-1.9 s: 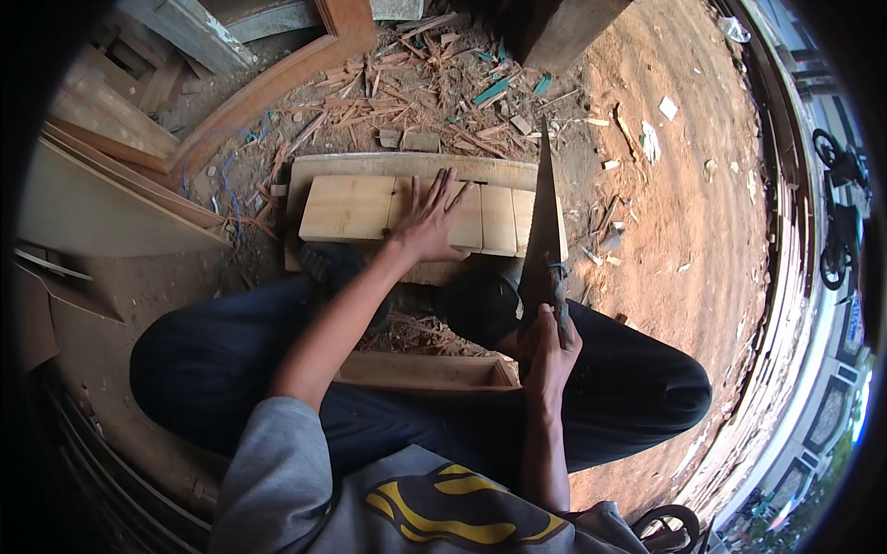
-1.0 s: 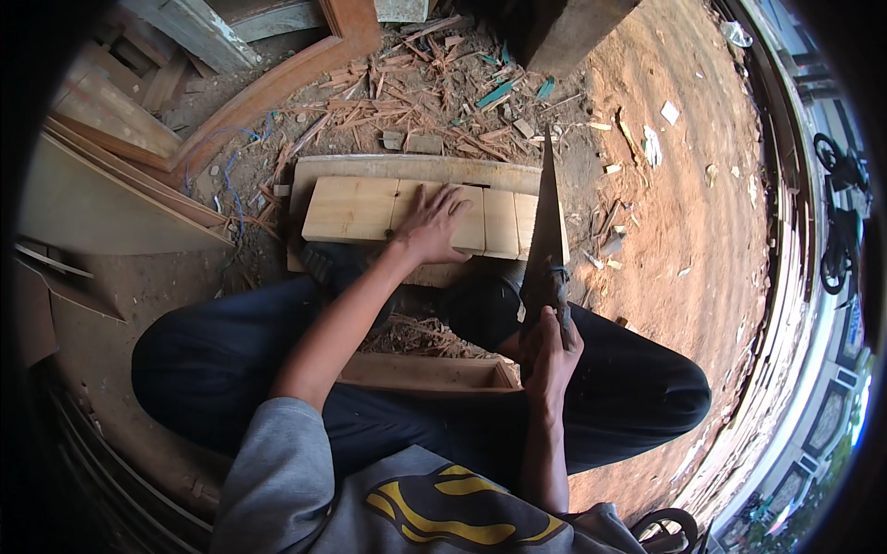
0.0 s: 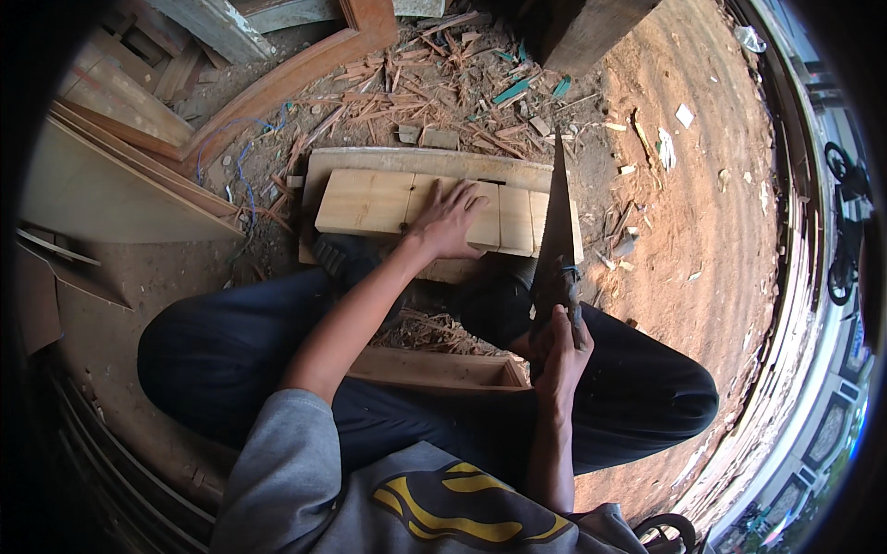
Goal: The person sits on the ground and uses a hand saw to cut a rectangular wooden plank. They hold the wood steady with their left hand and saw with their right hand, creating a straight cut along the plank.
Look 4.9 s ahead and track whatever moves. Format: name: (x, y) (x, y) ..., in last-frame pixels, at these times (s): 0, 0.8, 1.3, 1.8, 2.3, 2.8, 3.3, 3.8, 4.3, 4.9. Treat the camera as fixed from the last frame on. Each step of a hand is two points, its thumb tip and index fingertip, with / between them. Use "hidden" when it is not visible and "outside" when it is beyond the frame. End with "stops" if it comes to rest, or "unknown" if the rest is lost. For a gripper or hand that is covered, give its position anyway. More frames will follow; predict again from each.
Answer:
hand saw: (560, 245) (563, 247) (566, 244) (581, 245) (582, 247) (566, 245) (555, 248) (564, 245) stops
pale wooden plank with marked lines: (449, 211) (448, 210) (451, 209) (448, 212) (447, 213) (448, 212) (449, 215) (469, 201) stops
left hand: (479, 253)/(481, 198) (474, 256)/(485, 181) (470, 251)/(486, 183) (464, 252)/(477, 187) (465, 254)/(478, 190) (462, 251)/(479, 190) (458, 257)/(478, 195) (484, 245)/(507, 183) (493, 239)/(511, 181) (497, 237)/(529, 194)
right hand: (559, 309)/(554, 327) (563, 309)/(555, 326) (564, 309)/(559, 328) (579, 310)/(571, 326) (578, 311)/(570, 331) (568, 310)/(559, 329) (555, 313)/(545, 331) (562, 317)/(553, 338) stops

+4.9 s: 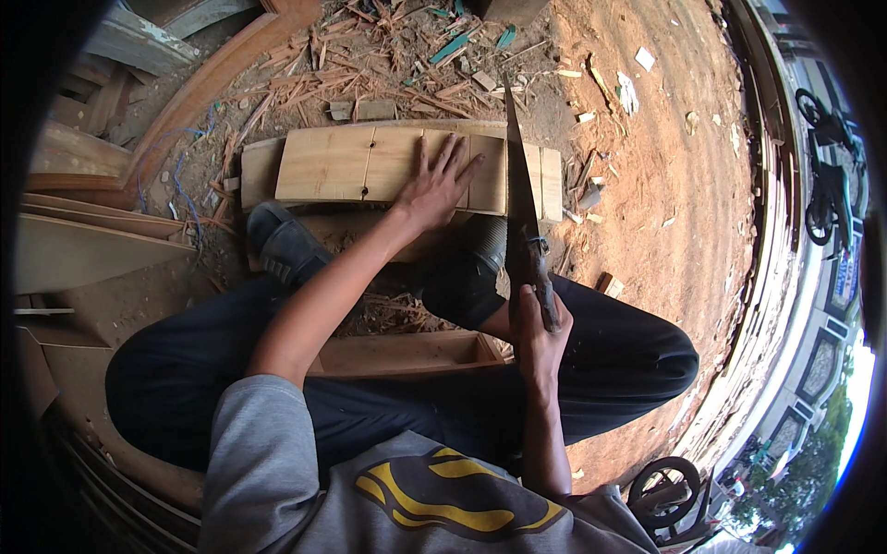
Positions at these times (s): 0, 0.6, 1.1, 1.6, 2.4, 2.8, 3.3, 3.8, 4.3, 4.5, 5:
hand saw: (523, 215) (519, 204) (522, 204) (522, 207) (520, 210) (515, 214) (515, 213) (546, 210) (547, 209) (536, 205) (537, 205)
pale wooden plank with marked lines: (420, 168) (419, 168) (421, 171) (422, 172) (420, 176) (419, 176) (418, 179) (411, 170) (417, 170) (422, 153) (419, 135)
left hand: (451, 205)/(479, 155) (464, 218)/(493, 179) (458, 225)/(492, 178) (469, 223)/(493, 155) (470, 233)/(494, 169) (472, 231)/(494, 166) (469, 230)/(488, 164) (321, 202)/(339, 143) (318, 199)/(323, 166) (343, 178)/(328, 159) (358, 137)/(338, 116)
right hand: (527, 288)/(521, 309) (517, 277)/(513, 291) (518, 272)/(515, 290) (521, 278)/(515, 294) (518, 275)/(511, 299) (510, 281)/(506, 303) (516, 276)/(507, 295) (550, 283)/(539, 304) (551, 294)/(545, 316) (544, 293)/(540, 313) (548, 304)/(540, 320)

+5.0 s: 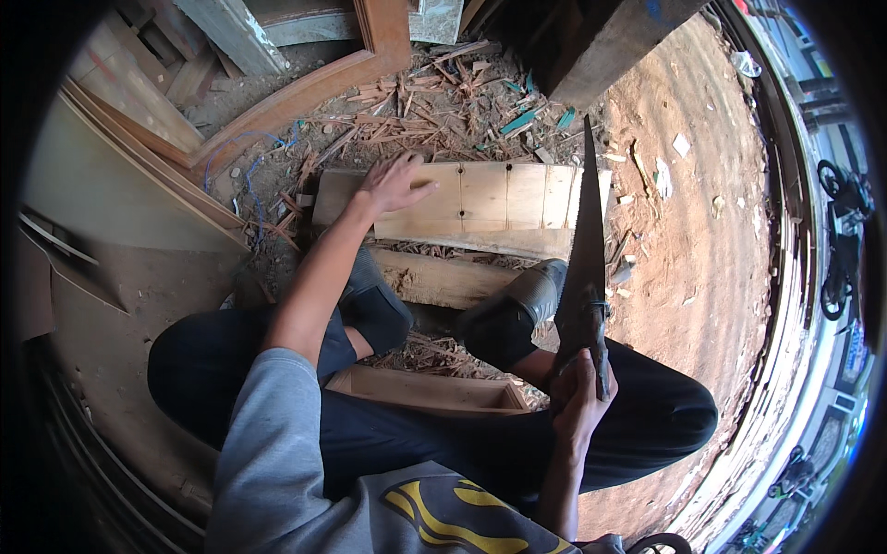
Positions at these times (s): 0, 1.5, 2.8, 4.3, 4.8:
hand saw: (586, 270) (594, 262) (497, 253) (476, 251) (478, 246)
pale wooden plank with marked lines: (485, 197) (508, 177) (519, 211) (509, 207) (511, 206)
left hand: (433, 188)/(416, 164) (432, 180)/(432, 164) (451, 207)/(449, 181) (463, 194)/(437, 194) (464, 195)/(442, 190)
right hand: (586, 353)/(577, 366) (592, 359)/(579, 370) (487, 326)/(483, 340) (464, 327)/(466, 340) (462, 321)/(462, 333)

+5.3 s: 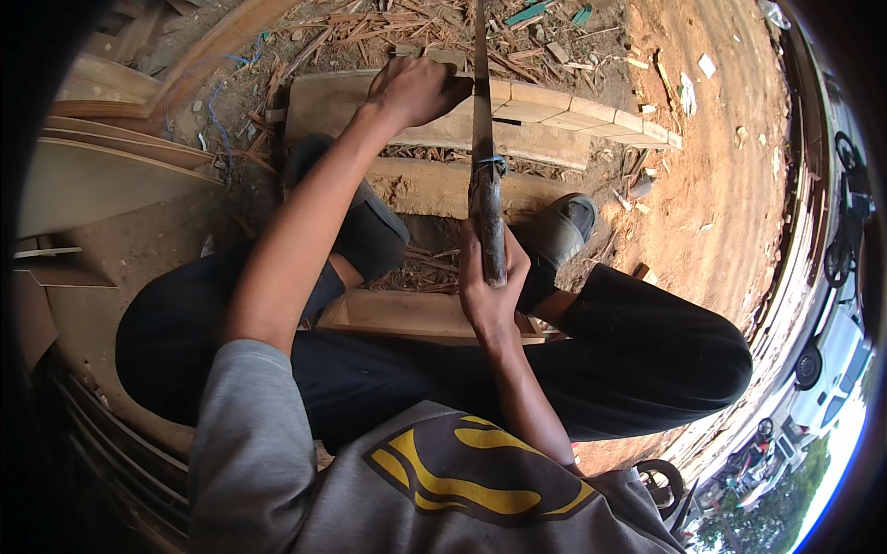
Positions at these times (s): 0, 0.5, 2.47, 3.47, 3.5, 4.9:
hand saw: (484, 136) (485, 159) (492, 154) (497, 165) (494, 154) (493, 135)
left hand: (457, 86)/(437, 84) (464, 93)/(429, 87) (457, 107)/(433, 76) (454, 102)/(439, 68) (454, 104)/(440, 70) (456, 123)/(442, 98)
right hand: (466, 233)/(465, 239) (474, 257)/(473, 264) (495, 252)/(493, 275) (494, 264)/(488, 269) (494, 261)/(488, 266) (489, 234)/(491, 246)

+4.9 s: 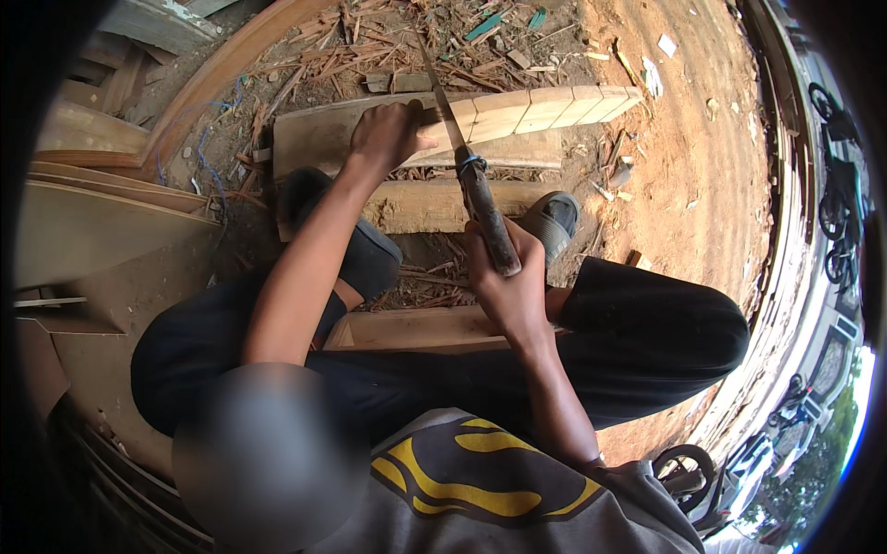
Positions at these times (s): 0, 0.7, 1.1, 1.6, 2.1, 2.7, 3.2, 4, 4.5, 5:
hand saw: (460, 144) (454, 128) (455, 126) (470, 166) (474, 177) (459, 135) (457, 111) (449, 90) (461, 137) (479, 177)
left hand: (431, 140)/(415, 119) (437, 143)/(417, 123) (435, 141)/(415, 128) (425, 140)/(407, 128) (429, 141)/(401, 135) (440, 143)/(425, 125) (430, 134)/(407, 119) (436, 123)/(422, 102) (432, 121)/(409, 95) (433, 120)/(411, 95)
right hand: (470, 236)/(473, 248) (465, 215)/(465, 219) (468, 212)/(469, 215) (495, 256)/(492, 264) (495, 253)/(497, 269) (463, 215)/(464, 224) (475, 179)/(475, 200) (467, 160)/(472, 188) (477, 227)/(477, 244) (497, 276)/(495, 291)

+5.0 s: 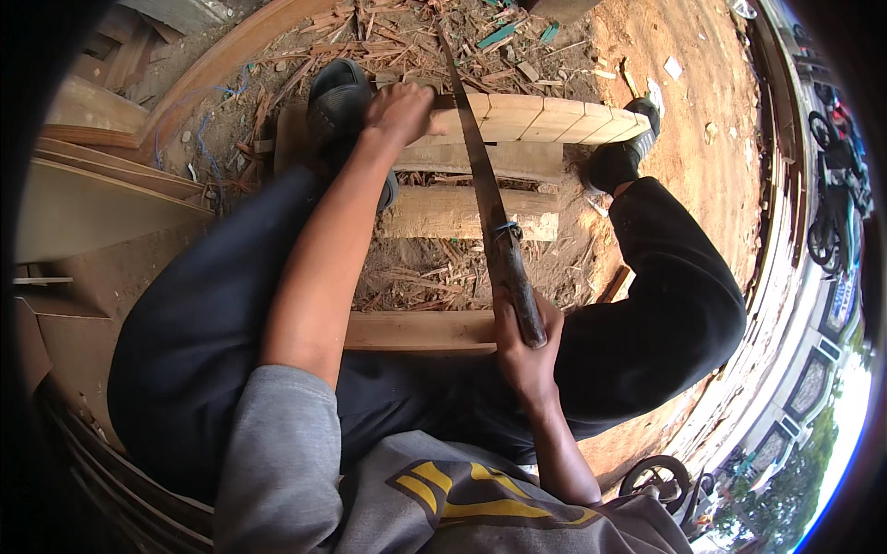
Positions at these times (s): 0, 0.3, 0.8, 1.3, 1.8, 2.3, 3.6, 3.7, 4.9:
hand saw: (486, 191) (479, 167) (492, 199) (477, 125) (471, 144) (481, 176) (463, 110) (466, 116) (476, 81)
left hand: (439, 127)/(420, 99) (439, 133)/(420, 99) (442, 129)/(422, 98) (443, 132)/(424, 99) (443, 135)/(420, 98) (437, 131)/(415, 97) (447, 132)/(437, 100) (446, 133)/(432, 100) (441, 117)/(439, 77)
right hand: (498, 288)/(494, 303) (489, 259)/(485, 277) (499, 312)/(497, 320) (484, 194)/(485, 221) (475, 232)/(472, 250) (491, 267)/(487, 284) (485, 184)/(486, 213) (481, 198)/(481, 224) (486, 135)/(480, 155)

